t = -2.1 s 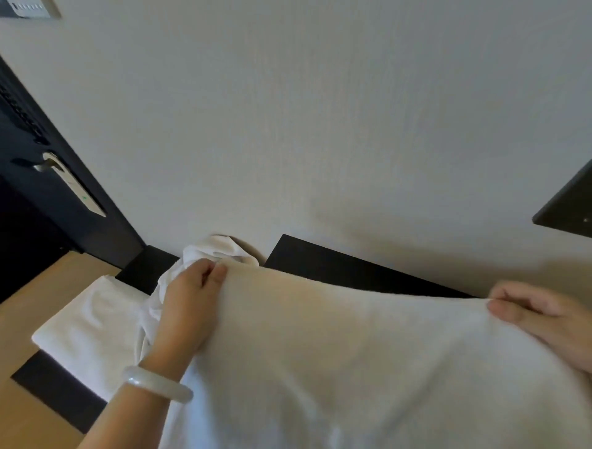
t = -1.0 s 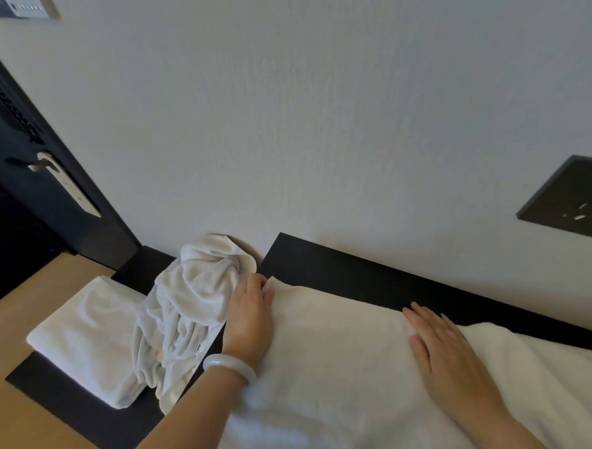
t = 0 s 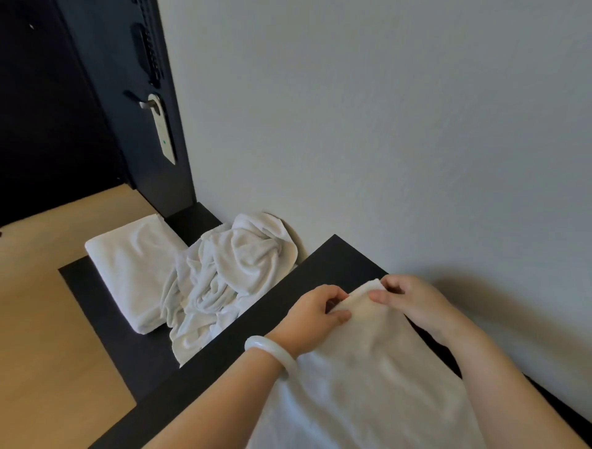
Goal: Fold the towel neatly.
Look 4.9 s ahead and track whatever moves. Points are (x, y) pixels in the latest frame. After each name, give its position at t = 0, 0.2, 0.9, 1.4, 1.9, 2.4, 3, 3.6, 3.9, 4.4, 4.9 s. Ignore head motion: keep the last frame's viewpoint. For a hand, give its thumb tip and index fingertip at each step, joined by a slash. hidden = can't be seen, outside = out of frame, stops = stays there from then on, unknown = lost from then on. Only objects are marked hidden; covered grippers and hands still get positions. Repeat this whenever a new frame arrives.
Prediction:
white towel: (379, 398) (359, 399) (361, 421) (396, 437) outside outside outside outside outside outside outside
left hand: (348, 310)/(350, 306) (307, 338)/(290, 354) (240, 390)/(227, 370) (315, 367)/(307, 330) (317, 368)/(317, 316) (280, 350)/(273, 324) (343, 327)/(350, 297) (347, 333)/(352, 300) outside/(332, 403) outside/(311, 405) outside/(298, 378)
right hand: (368, 296)/(383, 306) (363, 287)/(370, 296) (366, 282)/(375, 261) (424, 323)/(443, 312) (416, 389)/(434, 373) (370, 418)/(380, 401) (496, 430)/(537, 423) outside/(471, 448) outside outside outside

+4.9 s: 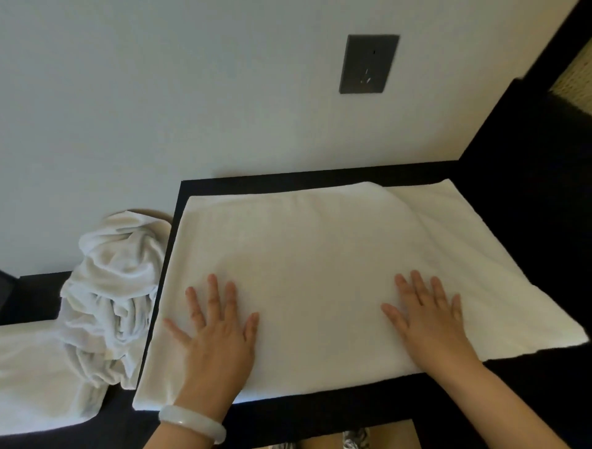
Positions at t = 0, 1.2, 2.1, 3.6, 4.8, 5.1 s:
white towel: (338, 282) (342, 249) (348, 257) (351, 243) (339, 245) (359, 247)
left hand: (252, 311)/(230, 280) (396, 222)/(372, 203) (384, 234)/(368, 214) (370, 189)/(364, 188) (434, 243)/(413, 220) (466, 259)/(453, 235)
right hand: (389, 299)/(402, 265) (433, 214)/(427, 206) (416, 234)/(424, 222) (450, 178)/(455, 179) (470, 230)/(465, 223) (544, 271)/(534, 257)

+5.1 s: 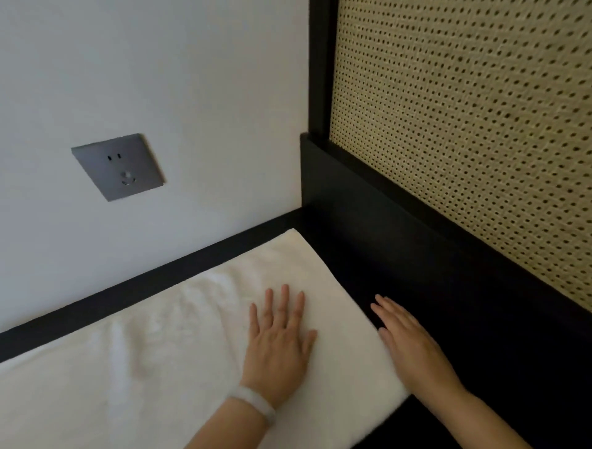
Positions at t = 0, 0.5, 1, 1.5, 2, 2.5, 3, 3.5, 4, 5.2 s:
white towel: (185, 370) (198, 365) (202, 374) (198, 388) (180, 399) (165, 420) (174, 428) (176, 420) (178, 386) (169, 385)
left hand: (310, 331)/(298, 301) (356, 358)/(346, 321) (361, 358)/(350, 315) (336, 379)/(320, 342) (331, 378)/(317, 340) (276, 383)/(256, 356) (239, 398)/(224, 353) (243, 398)/(232, 366) (206, 356)/(206, 342) (108, 364)/(89, 341)
right hand: (376, 322)/(372, 300) (404, 379)/(402, 382) (437, 387)/(440, 382) (409, 389)/(413, 386) (422, 347)/(411, 323) (318, 360)/(322, 310) (260, 397)/(265, 357) (327, 362)/(334, 314) (241, 323)/(243, 297) (261, 281)/(265, 257)

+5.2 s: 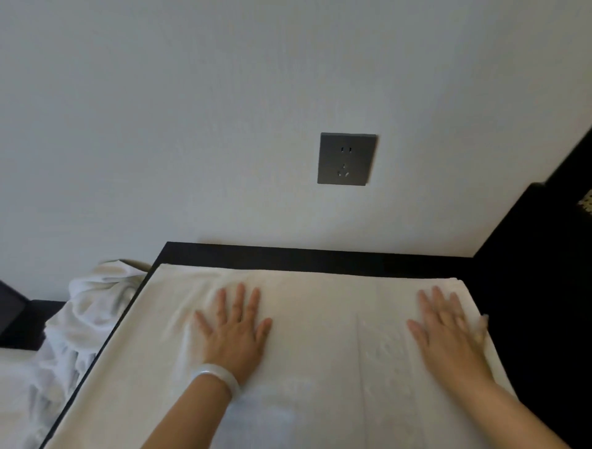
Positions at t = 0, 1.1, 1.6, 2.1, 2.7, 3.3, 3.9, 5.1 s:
white towel: (296, 361) (288, 396) (284, 406) (224, 431) (222, 399) (238, 365) (241, 342) (242, 340)
left hand: (269, 316)/(254, 285) (374, 424)/(358, 392) (382, 423)/(368, 367) (242, 383)/(275, 385) outside/(268, 394) (298, 295)/(284, 298) (307, 277)/(301, 259) (291, 279)/(284, 272)
right hand: (411, 318)/(419, 294) (519, 406)/(509, 411) (495, 429)/(486, 401) (255, 402)/(260, 353) (279, 332)/(285, 297) (357, 289)/(355, 269) (332, 252)/(339, 275) (323, 267)/(336, 245)

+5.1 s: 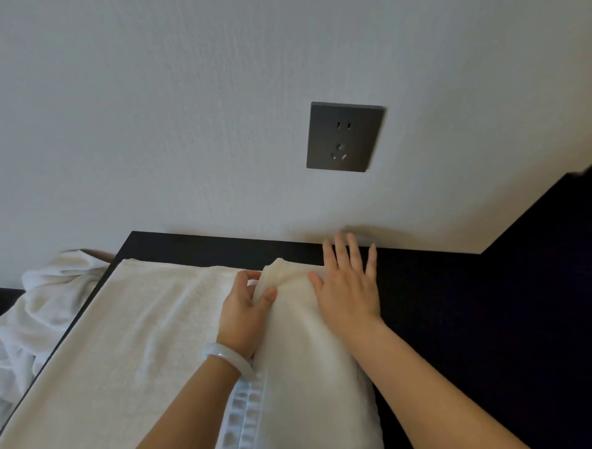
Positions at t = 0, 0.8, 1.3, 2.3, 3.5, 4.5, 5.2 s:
white towel: (213, 356) (198, 394) (190, 441) outside outside (209, 433) (215, 426)
left hand: (273, 282)/(265, 273) (261, 366)/(241, 345) outside/(239, 395) outside outside/(289, 432) outside/(291, 429) (85, 405)/(80, 357)
right hand: (311, 268)/(328, 241) (296, 348)/(313, 297) (282, 417)/(300, 363) outside outside (317, 318)/(339, 286) (243, 358)/(257, 313)

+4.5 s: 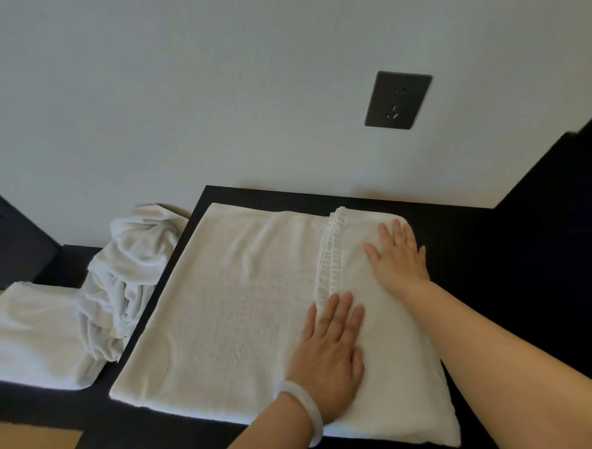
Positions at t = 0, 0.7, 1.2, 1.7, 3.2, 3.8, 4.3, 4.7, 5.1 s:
white towel: (291, 319) (298, 311) (299, 314) (338, 325) (315, 324) (313, 326) (317, 310) stops
left hand: (358, 351)/(356, 311) (207, 291)/(194, 263) (194, 286)/(163, 287) (311, 266)/(310, 255) (232, 272)/(226, 259) (233, 268)/(219, 267) (233, 234)/(228, 237) (239, 232)/(228, 238) (209, 256)/(212, 259)
right hand: (369, 243)/(383, 223) (316, 266)/(323, 238) (327, 274)/(339, 245) (368, 270)/(367, 255) (399, 280)/(399, 266) (408, 261)/(414, 268) (405, 250)/(403, 256) (384, 250)/(388, 231) (260, 269)/(254, 241)

